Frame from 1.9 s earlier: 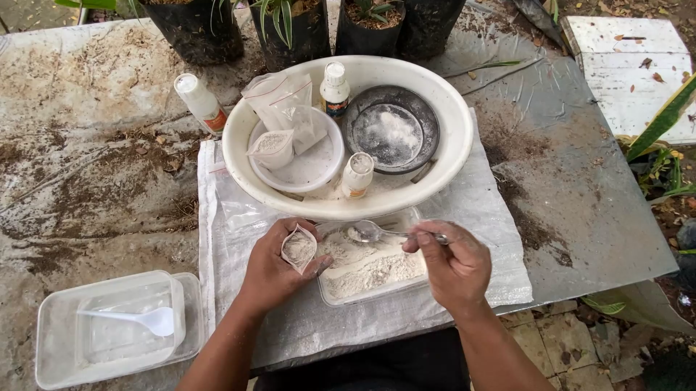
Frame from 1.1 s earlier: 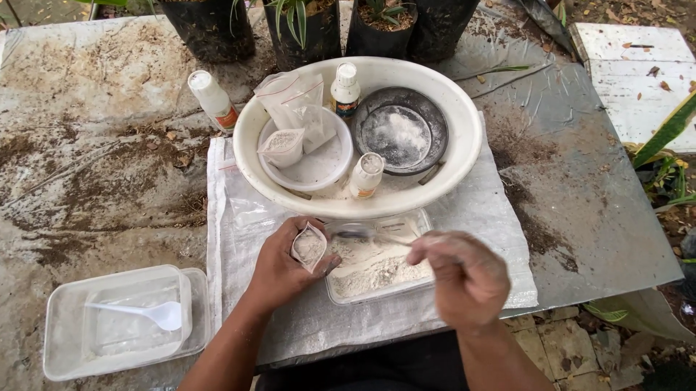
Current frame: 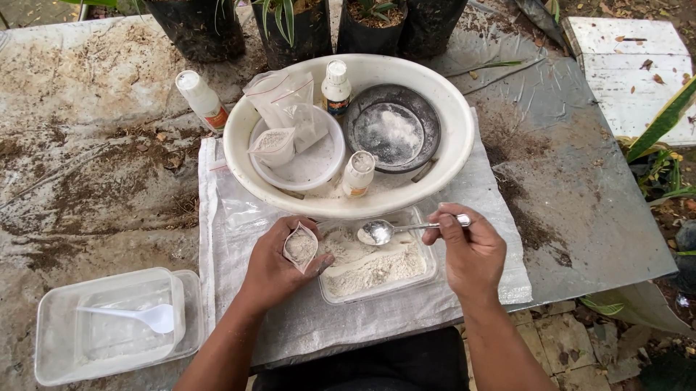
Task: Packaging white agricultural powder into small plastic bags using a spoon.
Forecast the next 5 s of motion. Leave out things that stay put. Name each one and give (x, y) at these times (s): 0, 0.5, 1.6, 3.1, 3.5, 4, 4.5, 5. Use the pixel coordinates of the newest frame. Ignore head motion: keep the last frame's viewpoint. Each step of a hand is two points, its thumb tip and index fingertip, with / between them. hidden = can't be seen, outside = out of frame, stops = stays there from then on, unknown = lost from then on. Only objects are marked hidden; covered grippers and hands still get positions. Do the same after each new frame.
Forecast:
metal spoon: (409, 228) (347, 234) (410, 229) (398, 230) (358, 234) (376, 238) (373, 236) (387, 232)
right hand: (444, 219)/(441, 210) (364, 238)/(360, 229) (445, 221)/(442, 211) (429, 222)/(426, 214) (382, 234)/(378, 225) (421, 255)/(417, 245) (388, 242)/(385, 236) (431, 226)/(424, 216)

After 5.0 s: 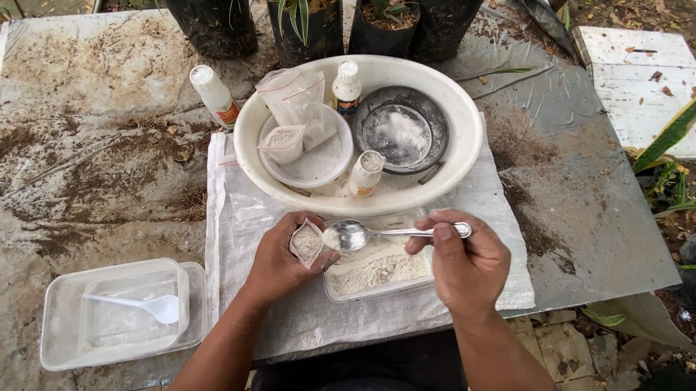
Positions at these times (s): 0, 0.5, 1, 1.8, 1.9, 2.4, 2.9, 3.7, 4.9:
metal spoon: (395, 232) (336, 246) (425, 238) (409, 233) (408, 232) (338, 244) (399, 229) (404, 228) (391, 239)
left hand: (335, 253)/(318, 220) (334, 253)/(321, 229) (336, 253)/(322, 235) (334, 256)/(319, 223) (335, 255)/(319, 224) (334, 253)/(321, 228) (334, 255)/(319, 225) (335, 253)/(320, 224) (335, 256)/(319, 229)
right hand: (439, 228)/(433, 217) (367, 269)/(357, 266) (445, 248)/(448, 236) (450, 225)/(447, 218) (454, 223)/(450, 216) (365, 269)/(360, 261) (418, 221)/(421, 217) (441, 217)/(437, 211) (438, 253)/(431, 244)

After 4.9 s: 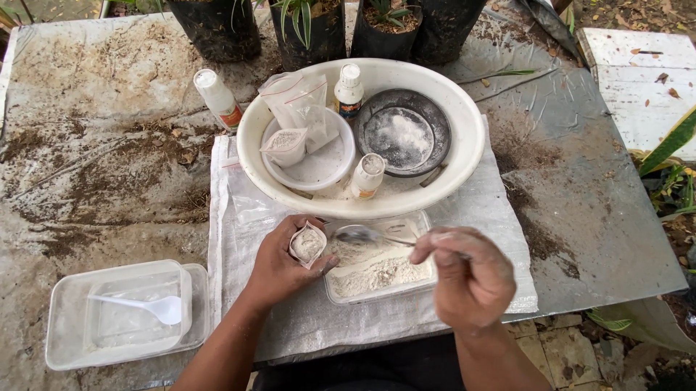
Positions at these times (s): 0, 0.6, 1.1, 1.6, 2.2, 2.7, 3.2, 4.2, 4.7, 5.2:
metal spoon: (391, 241) (376, 236) (381, 232) (407, 228) (333, 245) (328, 253) (328, 253) (327, 247) (341, 251) (433, 243)
left hand: (336, 258)/(321, 231) (332, 258)/(317, 232) (331, 272)/(315, 224) (330, 270)/(316, 223) (331, 267)/(321, 229) stops
right hand: (439, 256)/(432, 247) (391, 231)/(390, 227) (401, 222)/(396, 220) (450, 214)/(445, 207) (355, 269)/(348, 259) (359, 269)/(352, 271) (355, 272)/(349, 269) (345, 269)/(342, 267) (369, 273)/(366, 272) (471, 248)/(469, 239)

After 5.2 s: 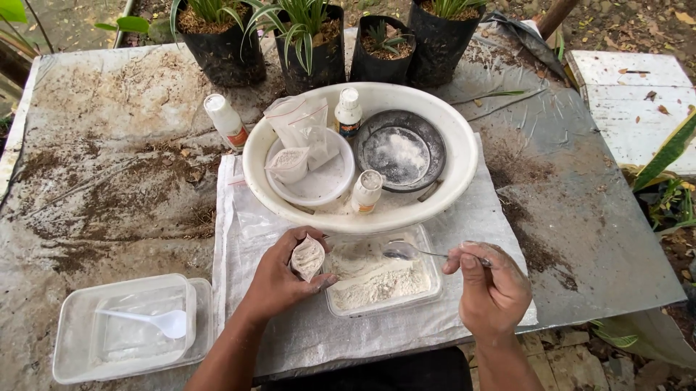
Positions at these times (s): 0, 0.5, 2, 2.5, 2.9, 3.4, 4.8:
metal spoon: (430, 254) (411, 251) (388, 245) (343, 255) (409, 253) (410, 246) (319, 266)
right hand: (465, 258)/(464, 250) (434, 252)/(432, 242) (427, 238)/(423, 229) (375, 286)/(372, 278) (432, 251)/(428, 248) (446, 240)/(444, 233) (344, 295)/(336, 296)

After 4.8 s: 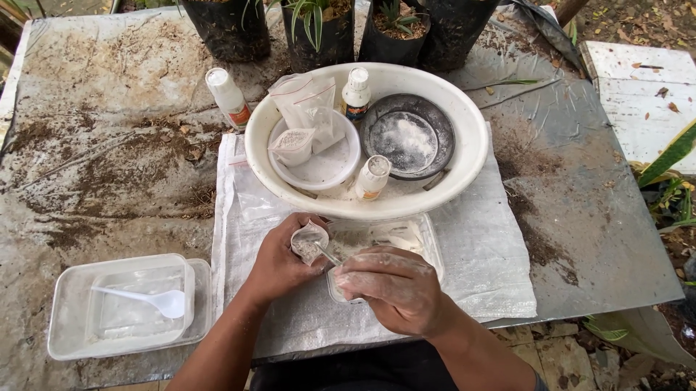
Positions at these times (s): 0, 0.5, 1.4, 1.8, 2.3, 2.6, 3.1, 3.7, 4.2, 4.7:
metal spoon: (325, 253) (325, 254) (416, 244) (358, 262) (366, 257) (378, 263) (412, 249) (354, 265) (411, 249) (412, 249)
left hand: (337, 258)/(325, 235) (334, 257)/(325, 233) (321, 263)/(317, 217) (315, 265)/(328, 231) (331, 263)/(329, 231) (330, 263)/(331, 231) (332, 264)/(331, 230) (333, 264)/(332, 233) (334, 268)/(327, 235) (334, 267)/(333, 234)
right hand: (350, 283)/(342, 284) (346, 304)/(331, 299) (414, 272)/(409, 262) (362, 295)/(354, 288) (372, 290)/(366, 283) (392, 296)/(382, 292) (400, 280)/(400, 271) (364, 300)/(349, 289) (400, 284)/(390, 273) (393, 273)/(390, 260)

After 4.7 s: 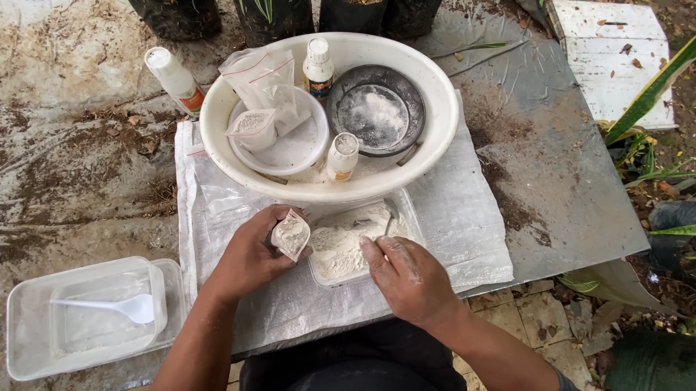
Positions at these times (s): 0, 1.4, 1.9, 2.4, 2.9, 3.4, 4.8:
metal spoon: (387, 228) (340, 260) (368, 228) (353, 232) (396, 229) (344, 241) (393, 227)
right hand: (370, 254)/(366, 241) (363, 292)/(348, 290) (384, 256)/(374, 246) (368, 252)/(360, 246) (400, 257)/(386, 245) (366, 260)/(352, 252) (404, 249)/(396, 243)

